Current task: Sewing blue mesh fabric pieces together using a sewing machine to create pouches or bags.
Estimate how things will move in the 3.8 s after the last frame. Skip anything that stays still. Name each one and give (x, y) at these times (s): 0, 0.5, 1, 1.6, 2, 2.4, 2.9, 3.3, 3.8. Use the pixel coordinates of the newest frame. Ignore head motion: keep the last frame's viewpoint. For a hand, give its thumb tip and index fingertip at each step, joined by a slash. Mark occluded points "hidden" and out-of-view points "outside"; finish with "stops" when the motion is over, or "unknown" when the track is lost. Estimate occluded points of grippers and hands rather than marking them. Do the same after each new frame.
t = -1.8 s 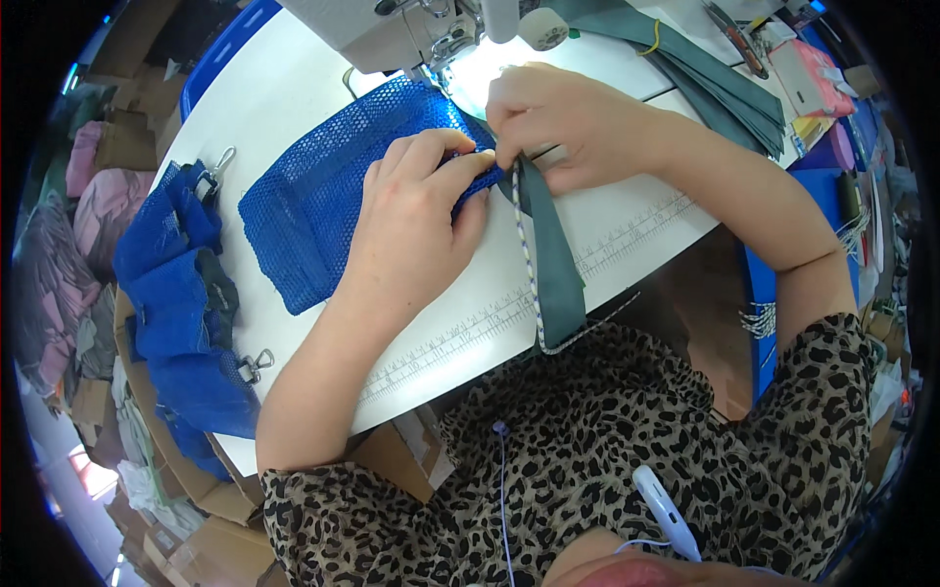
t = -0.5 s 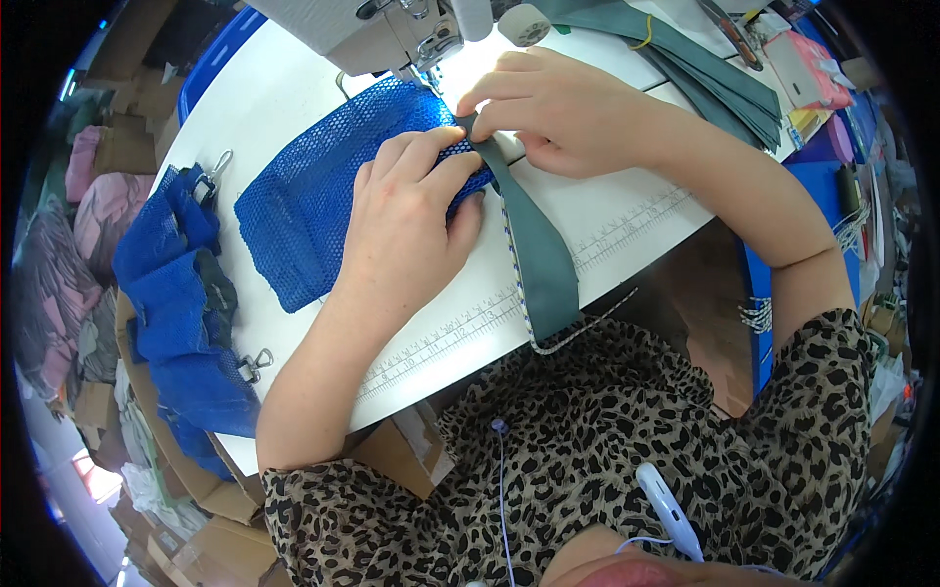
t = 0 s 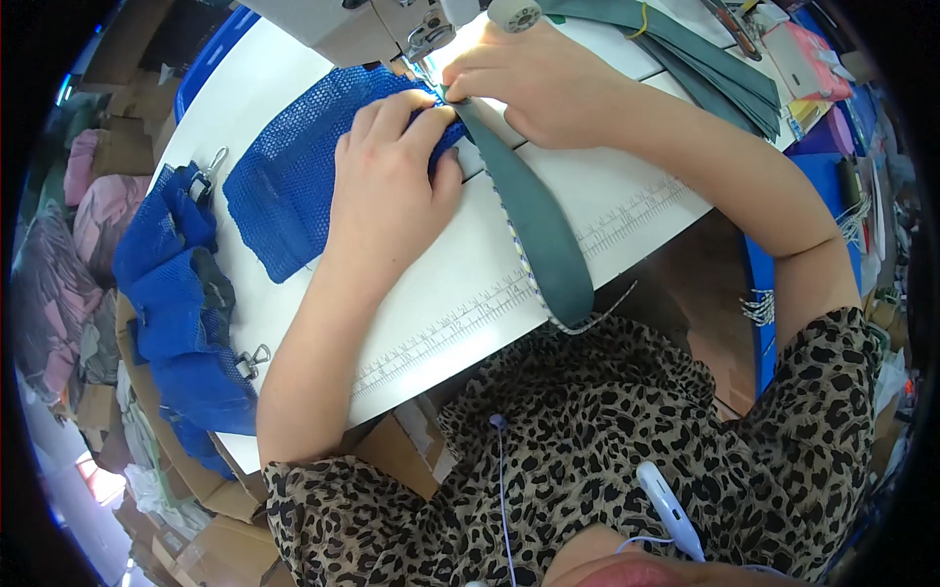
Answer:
blue mesh pouch: (305, 158) (366, 113) (340, 156) (288, 186) (295, 188) (305, 178) (328, 178) (324, 179) (324, 170)
gray-green fabric strip: (538, 213) (538, 209) (547, 218) (550, 215) (558, 203) (506, 243) (532, 247) (516, 255) (532, 242)
white patterned drawstring cord: (523, 257) (526, 256) (534, 261) (529, 250) (547, 245) (529, 241) (554, 236) (522, 240) (516, 249)
left hand: (444, 155)/(449, 118) (401, 132)/(373, 101) (427, 219)/(423, 205) (419, 154)/(408, 130) (427, 149)/(416, 122) (451, 175)/(450, 150) (475, 167)/(473, 149) (473, 172)/(472, 152) (468, 177)/(470, 154)
right hand: (508, 93)/(461, 94) (496, 97)/(458, 96) (516, 145)/(477, 147) (528, 129)/(477, 153) (501, 122)/(498, 124) (513, 159)/(507, 149) (530, 158)/(529, 152) (540, 145)/(512, 147) (536, 111)/(494, 129)

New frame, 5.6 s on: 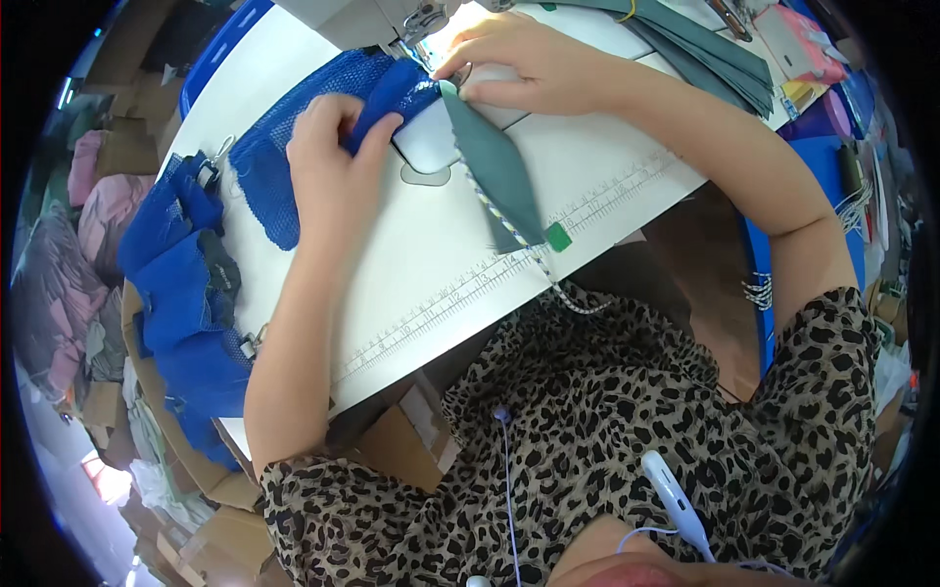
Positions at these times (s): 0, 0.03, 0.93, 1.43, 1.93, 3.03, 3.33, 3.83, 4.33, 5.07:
blue mesh pouch: (301, 110) (307, 102) (289, 158) (289, 164) (308, 154) (314, 158) (314, 151) (320, 153) (325, 160) (333, 163)
gray-green fabric strip: (496, 169) (488, 172) (539, 163) (528, 164) (542, 173) (521, 196) (520, 192) (529, 195) (538, 188) (555, 173)
white patterned drawstring cord: (507, 223) (503, 228) (534, 214) (522, 218) (536, 210) (564, 208) (566, 200) (569, 203) (579, 199) (543, 180)
left hand: (394, 130)/(366, 125) (392, 137)/(365, 135) (421, 135)/(420, 112) (426, 128)/(432, 113) (440, 136)/(453, 111) (443, 150)/(452, 123) (438, 148)/(449, 119) (439, 152)/(453, 113) (450, 155)/(458, 118) (459, 155)/(465, 115)
right hand: (484, 82)/(448, 76) (485, 83)/(449, 76) (507, 109)/(489, 116) (497, 126)/(493, 119) (518, 128)/(510, 123) (505, 151)/(498, 146) (506, 143)/(496, 145) (511, 146)/(498, 147) (524, 136)/(515, 141) (519, 118)/(475, 76)

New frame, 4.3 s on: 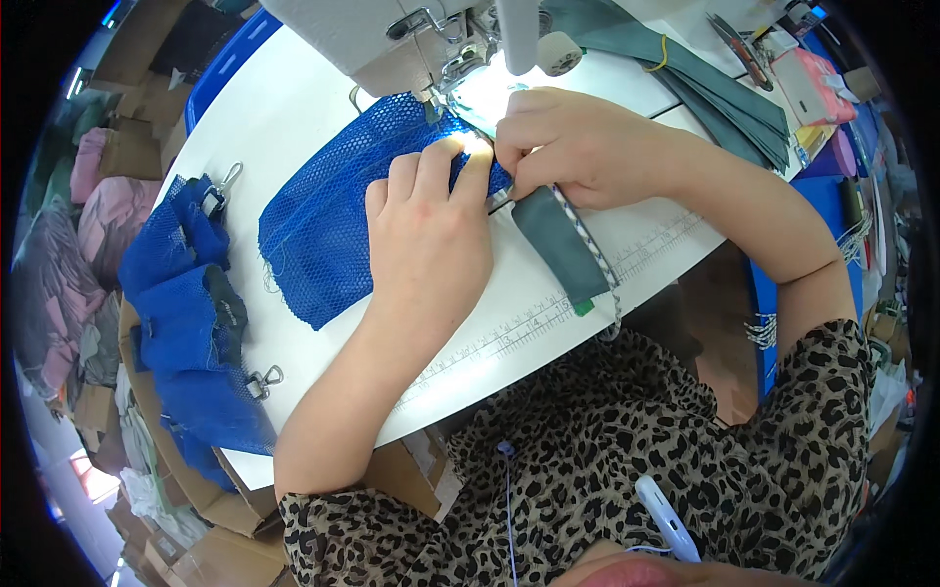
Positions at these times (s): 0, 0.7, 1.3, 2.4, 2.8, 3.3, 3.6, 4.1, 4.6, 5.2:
blue mesh pouch: (342, 198) (351, 202) (358, 200) (366, 196) (358, 196) (357, 197) (356, 203) (355, 203) (352, 203) (347, 191)
gray-green fabric strip: (554, 238) (571, 223) (576, 207) (590, 189) (581, 195) (574, 195) (579, 208) (578, 200) (570, 203) (560, 178)
white patterned drawstring cord: (593, 249) (559, 230) (565, 236) (580, 227) (565, 233) (562, 240) (564, 239) (562, 239) (550, 243) (549, 242)
left hand: (468, 200)/(478, 163) (477, 201)/(486, 161) (486, 196)/(490, 159) (497, 200)/(507, 159) (491, 200)/(495, 163) (478, 211)/(490, 173) (477, 212)/(493, 170) (473, 211)/(491, 167) (469, 213)/(485, 172) (457, 196)/(476, 151)
right hand: (542, 184)/(534, 190) (537, 165)/(497, 121) (535, 158)/(491, 139) (554, 146)/(521, 135) (543, 155)/(503, 146) (534, 158)/(510, 151) (543, 154)/(513, 144) (537, 159)/(518, 150) (528, 169)/(502, 157) (511, 139)/(480, 136)

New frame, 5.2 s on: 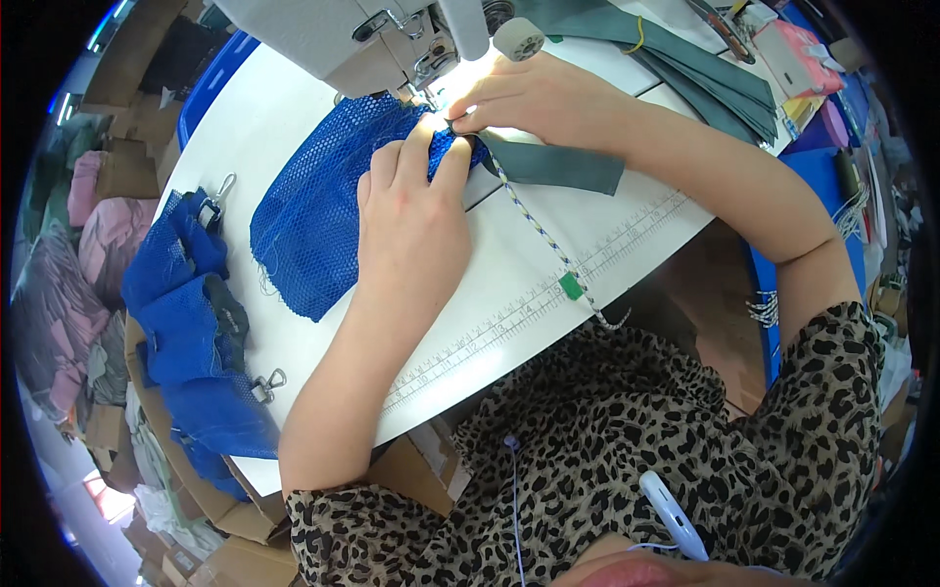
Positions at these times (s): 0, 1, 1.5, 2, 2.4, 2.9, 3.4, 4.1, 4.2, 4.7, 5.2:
blue mesh pouch: (331, 194) (332, 193) (307, 190) (288, 214) (295, 209) (291, 199) (362, 196) (292, 203) (354, 210) (293, 212) (308, 222)
gray-green fabric strip: (546, 164) (550, 156) (542, 163) (524, 159) (523, 160) (523, 152) (520, 155) (510, 145) (476, 174) (475, 193) (460, 171)
white patterned drawstring cord: (539, 230) (553, 225) (539, 228) (529, 243) (530, 256) (538, 245) (533, 249) (533, 260) (518, 247) stops
left hand: (442, 190)/(457, 144) (468, 179)/(462, 137) (437, 174)/(429, 131) (395, 180)/(391, 176) (404, 177)/(397, 169) (392, 132)/(380, 121) (373, 147)/(369, 144) (409, 191)/(408, 176) (409, 207)/(411, 192) (432, 209)/(425, 170) (460, 218)/(452, 186)
right hand: (493, 129)/(461, 128) (499, 131)/(472, 128) (493, 133)/(463, 131) (485, 138)/(450, 141) (481, 149)/(448, 149) (479, 142)/(453, 138) (480, 140)/(452, 135) (501, 147)/(455, 143) (493, 144)/(454, 142) (491, 137)/(461, 140) (511, 146)/(487, 142)

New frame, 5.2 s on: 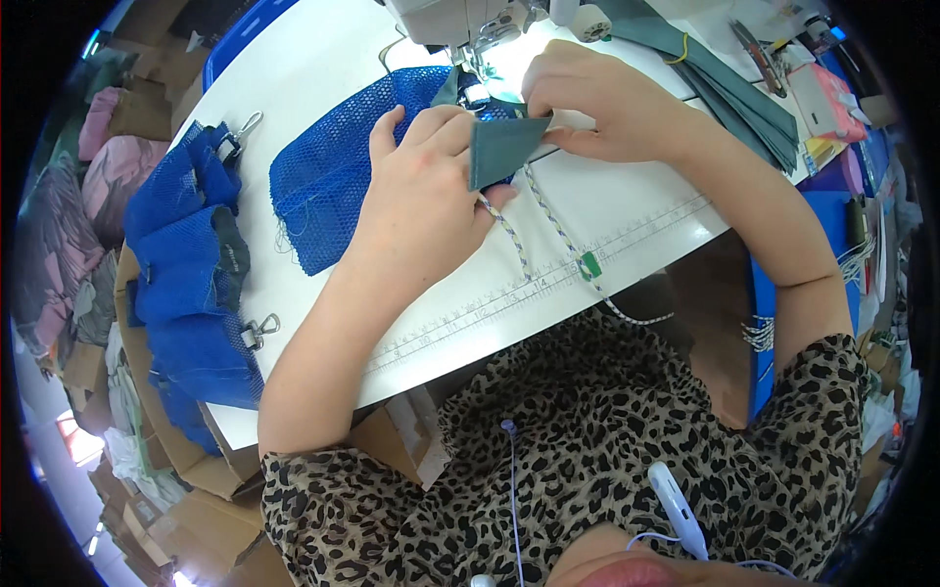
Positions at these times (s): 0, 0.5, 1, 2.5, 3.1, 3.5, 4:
blue mesh pouch: (345, 164) (344, 160) (345, 161) (365, 165) stops
gray-green fabric strip: (505, 144) (548, 171) (582, 179) (563, 185) (561, 190) (568, 184) (559, 187)
white patterned drawstring cord: (555, 223) (550, 218) (573, 212) (548, 233) (554, 240) stops
left hand: (500, 188)/(498, 155) (479, 162)/(491, 141) (487, 164)/(497, 152) (507, 173)/(517, 149) stops
right hand: (558, 130)/(538, 121) (566, 161)/(544, 159) (559, 154)/(555, 146) (569, 115)/(524, 100) (582, 103)/(549, 115) (591, 101)/(554, 117) (584, 106)/(544, 119)

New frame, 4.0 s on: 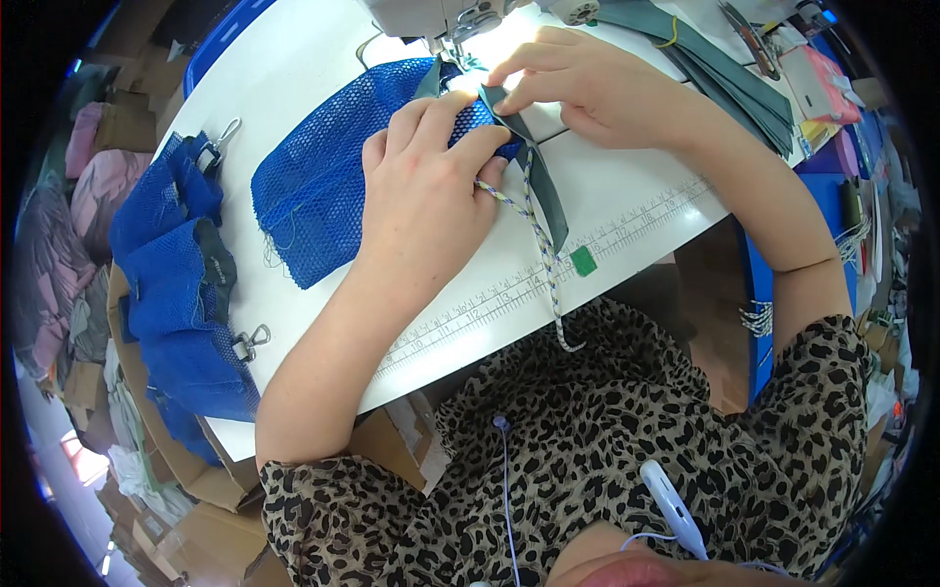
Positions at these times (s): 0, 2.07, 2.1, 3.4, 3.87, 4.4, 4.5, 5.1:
blue mesh pouch: (338, 164) (345, 128) (344, 126) (320, 149) (312, 151) (329, 156) (329, 155) (329, 145)
gray-green fabric strip: (540, 179) (502, 135) (504, 135) (519, 148) (537, 149) (537, 143) (541, 154) (533, 158)
white patterned drawstring cord: (539, 235) (530, 225) (528, 225) (537, 228) (544, 226) (505, 226) (513, 224) (505, 227)
left hand: (489, 163)/(497, 138) (472, 124)/(475, 93) (471, 123)/(475, 92) (462, 165)/(462, 128) (451, 143)/(448, 120) (479, 165)/(493, 143) (481, 165)/(494, 142) (472, 158)/(490, 135)
right hand: (563, 95)/(522, 110) (538, 91)/(493, 86) (538, 91)/(493, 86) (546, 135)/(510, 130) (535, 134)/(513, 130) (529, 154)/(533, 138) (533, 152)/(538, 140) (533, 159)/(535, 149)

